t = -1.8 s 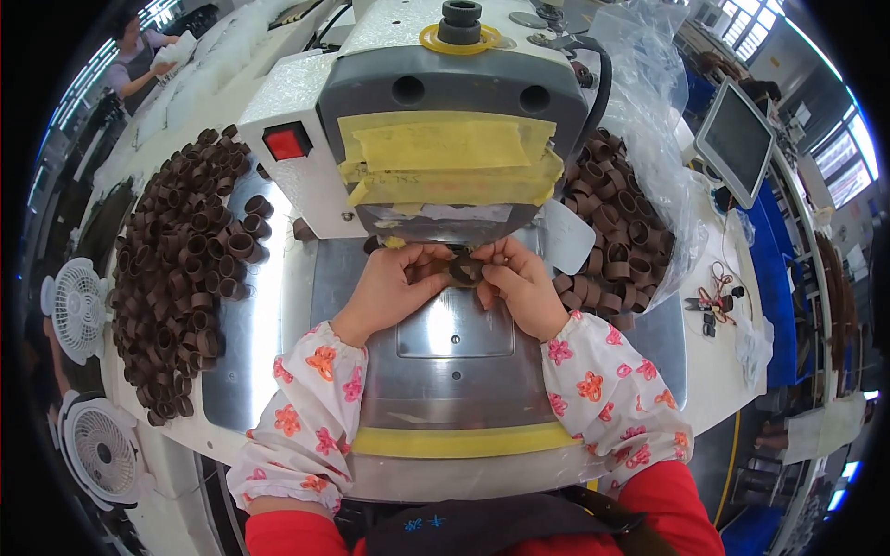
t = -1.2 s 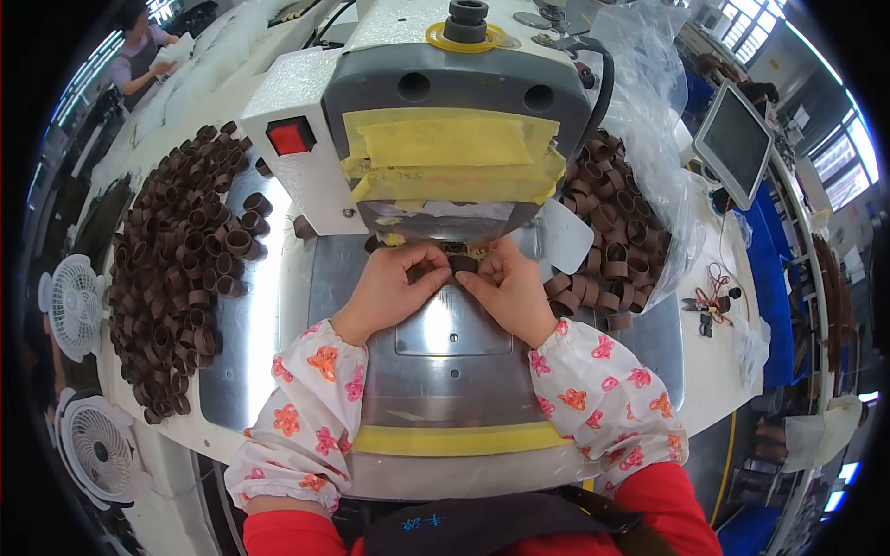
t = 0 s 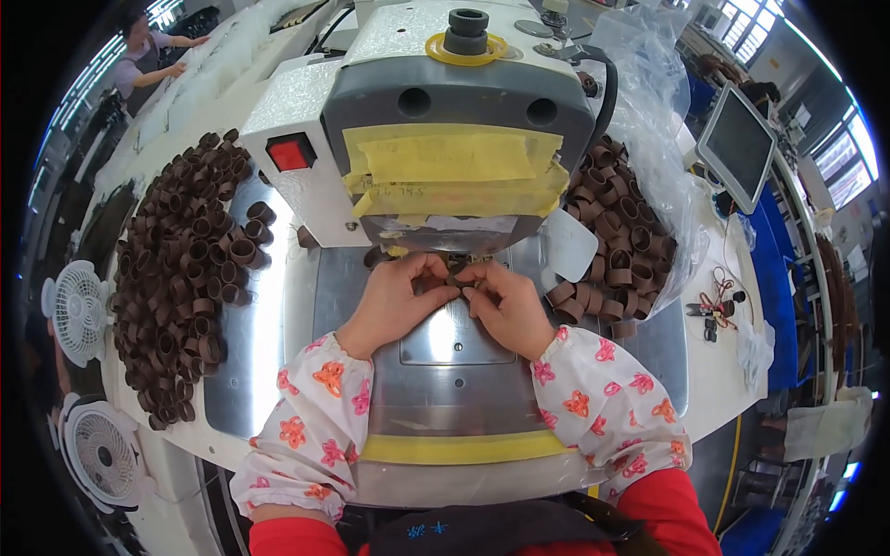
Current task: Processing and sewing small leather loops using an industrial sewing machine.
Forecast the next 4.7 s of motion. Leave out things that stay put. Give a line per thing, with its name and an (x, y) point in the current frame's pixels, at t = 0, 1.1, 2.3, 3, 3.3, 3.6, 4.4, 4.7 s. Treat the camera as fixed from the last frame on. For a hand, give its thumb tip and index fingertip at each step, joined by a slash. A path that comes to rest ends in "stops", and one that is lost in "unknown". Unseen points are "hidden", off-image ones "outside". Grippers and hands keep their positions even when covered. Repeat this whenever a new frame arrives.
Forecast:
brown leather loop: (458, 282) (460, 274) (455, 272) (455, 297) (451, 294) (459, 319) (468, 283) (459, 280)
left hand: (449, 291)/(446, 279) (449, 273)/(440, 266) (443, 276)/(437, 254) (462, 320)/(445, 315) (447, 286)/(447, 285) (471, 290)/(462, 295) (463, 292)/(464, 269) (455, 295)/(444, 284)
right hand: (464, 296)/(464, 275) (475, 268)/(473, 262) (472, 268)/(471, 269) (461, 296)/(468, 282) (461, 316)/(457, 307) (464, 329)/(456, 324) (494, 292)/(491, 278) (478, 291)/(479, 282)

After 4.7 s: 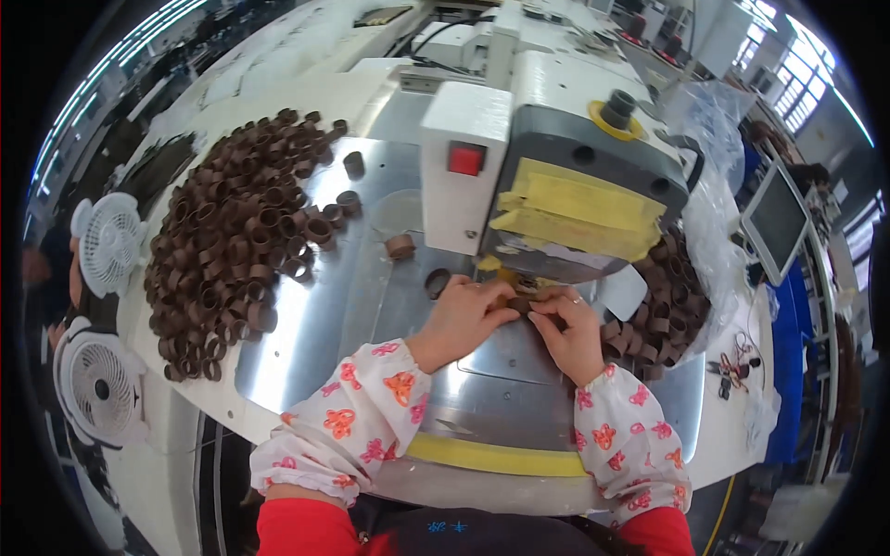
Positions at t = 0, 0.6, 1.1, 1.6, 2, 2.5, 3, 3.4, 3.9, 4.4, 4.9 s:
brown leather loop: (521, 303) (522, 297) (523, 296) (520, 296) (522, 293) (493, 303) (439, 283) (370, 262) stops
brown leather loop: hidden hidden hidden hidden hidden hidden (646, 267) (597, 277) (515, 301) (528, 299) (519, 297)
left hand: (515, 316)/(506, 304) (505, 298)/(497, 292) (506, 295)/(503, 286) (503, 294)/(505, 276) (504, 294)/(502, 277) (480, 304)/(474, 291) (434, 269)/(436, 254) (505, 278)/(502, 269) (509, 307)/(515, 288) (522, 312)/(516, 291) (507, 303)/(503, 288)
right hand: (535, 316)/(538, 308) (539, 300)/(539, 295) (541, 295)/(540, 291) (534, 296)/(538, 297) (536, 296)/(538, 299) (510, 313)/(518, 305) (639, 270)/(647, 269) (601, 290)/(603, 282) (521, 309)/(536, 284) (530, 307)/(537, 294) (530, 305)/(536, 298)

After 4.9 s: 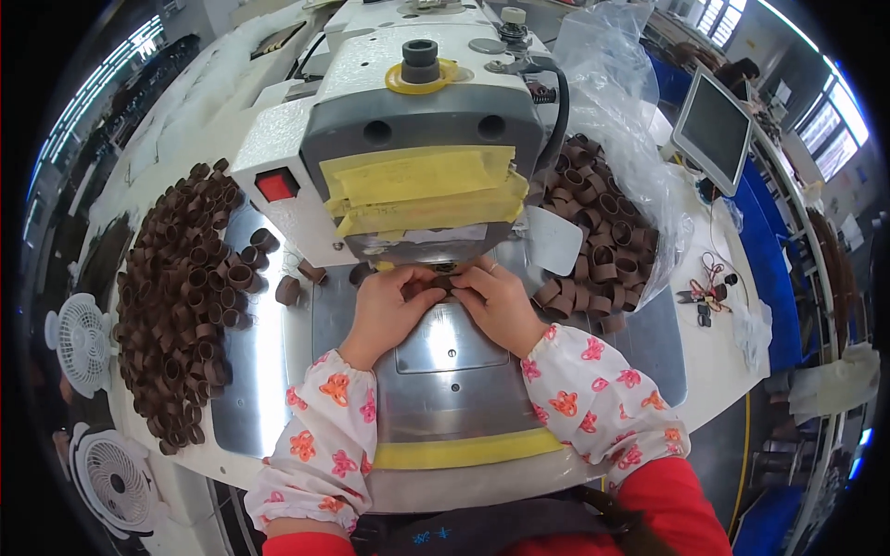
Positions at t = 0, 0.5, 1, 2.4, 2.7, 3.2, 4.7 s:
brown leather loop: (445, 284) (448, 279) (448, 280) (457, 300) (462, 298) (446, 320) (474, 276)
left hand: (436, 293)/(429, 279) (438, 282)/(425, 270) (438, 286)/(433, 263) (455, 310)/(438, 297) (459, 311)/(452, 306) (441, 298)/(439, 299) (461, 292)/(449, 282)
right hand: (458, 289)/(460, 280) (461, 279)/(464, 276) (461, 280)/(466, 277) (464, 297)/(470, 290) (461, 294)/(462, 287) (449, 338)/(443, 324) (480, 286)/(481, 279)

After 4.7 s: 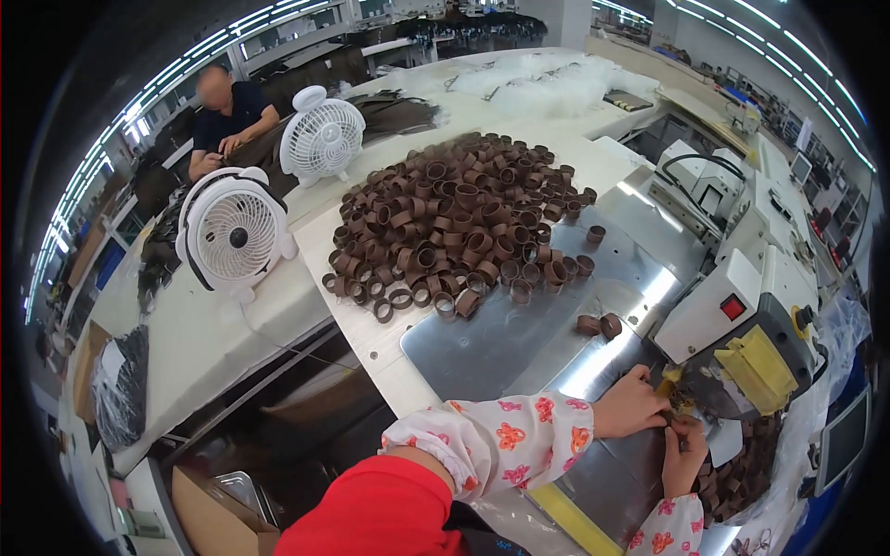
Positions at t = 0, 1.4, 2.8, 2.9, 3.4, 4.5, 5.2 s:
brown leather loop: (673, 421) (659, 413) (653, 403) (647, 400) (614, 362) (605, 343) (605, 343)
brown leather loop: hidden hidden hidden hidden (708, 425) (662, 420) (661, 406)
left hand: (660, 424)/(657, 411) (646, 402)/(653, 386) (651, 400)/(654, 387) (641, 400)/(645, 388) (617, 375)/(630, 357) (652, 426)/(655, 410) (651, 407)/(652, 393)
right hand: (668, 430)/(674, 427) (672, 420)/(674, 418) (659, 416)/(666, 417) (650, 415)/(658, 416) (704, 428)/(705, 426) (659, 432)/(673, 418) (669, 419)/(672, 417)

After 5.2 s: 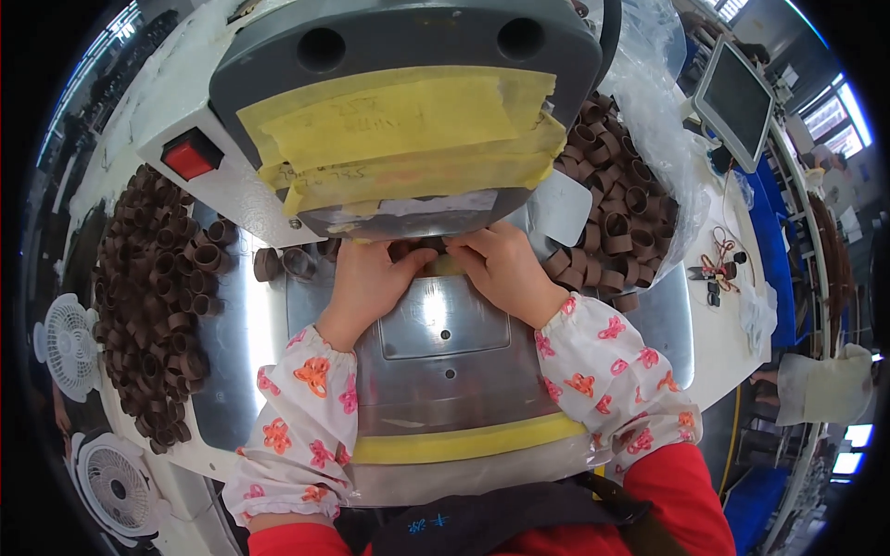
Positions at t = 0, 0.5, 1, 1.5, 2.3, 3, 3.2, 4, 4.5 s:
brown leather loop: (435, 245) (441, 248) (441, 245) (435, 246) (461, 237) (460, 246) (453, 254) (456, 244) (467, 233)
left hand: (427, 255)/(416, 239) (429, 251)/(419, 232) (425, 252)/(416, 224) (420, 254)/(410, 230) (463, 272)/(442, 256) (459, 275)/(444, 274) (452, 278)/(438, 276) (457, 272)/(443, 269) (462, 259)/(453, 256)
right hand: (457, 249)/(458, 245) (460, 243)/(459, 239) (461, 243)/(462, 244) (454, 241)/(456, 244) (474, 239)/(481, 238) outside/(747, 538) unknown

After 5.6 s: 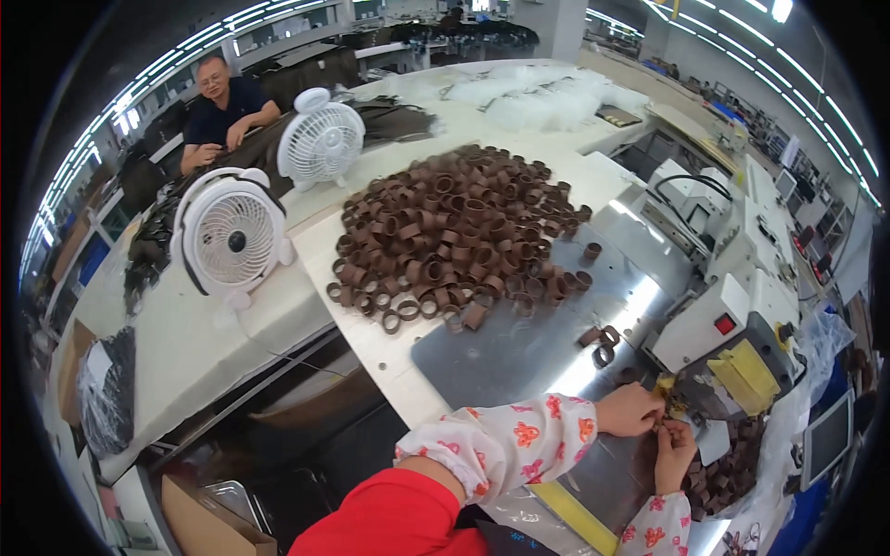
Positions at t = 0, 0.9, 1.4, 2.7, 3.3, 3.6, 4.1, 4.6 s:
left hand: (650, 421)/(652, 417) (650, 419)/(652, 417) (655, 411)/(653, 410) (645, 412)/(647, 403) (641, 410)/(649, 398) (641, 411)/(647, 400) (641, 409)/(641, 401) (641, 407)/(636, 398)

